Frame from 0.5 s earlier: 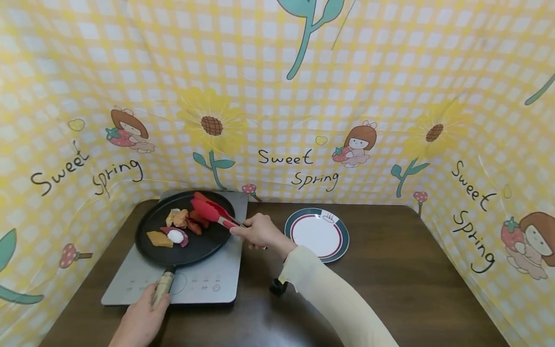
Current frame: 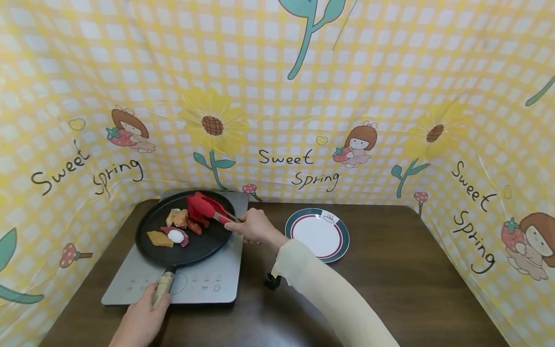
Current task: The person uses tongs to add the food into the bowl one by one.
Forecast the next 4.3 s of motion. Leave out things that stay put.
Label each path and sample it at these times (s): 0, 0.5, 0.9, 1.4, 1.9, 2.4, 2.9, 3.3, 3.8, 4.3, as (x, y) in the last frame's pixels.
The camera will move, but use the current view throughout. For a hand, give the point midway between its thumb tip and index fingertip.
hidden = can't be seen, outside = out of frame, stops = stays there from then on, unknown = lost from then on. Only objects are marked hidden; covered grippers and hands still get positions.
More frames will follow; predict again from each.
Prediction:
red-tipped metal tongs: (219, 216) (217, 213) (215, 213) (214, 211) (212, 210) (220, 207) (240, 208) (267, 214) (302, 226) (323, 238)
right hand: (225, 230) (220, 227) (216, 225) (213, 225) (213, 225) (223, 221) (243, 219) (267, 225) (302, 235) (323, 245)

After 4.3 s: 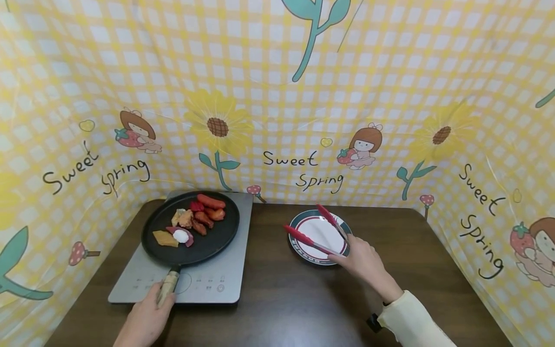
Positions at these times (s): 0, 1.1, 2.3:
red-tipped metal tongs: (327, 240) (343, 255) (343, 259)
right hand: (326, 247) (343, 262) (341, 268)

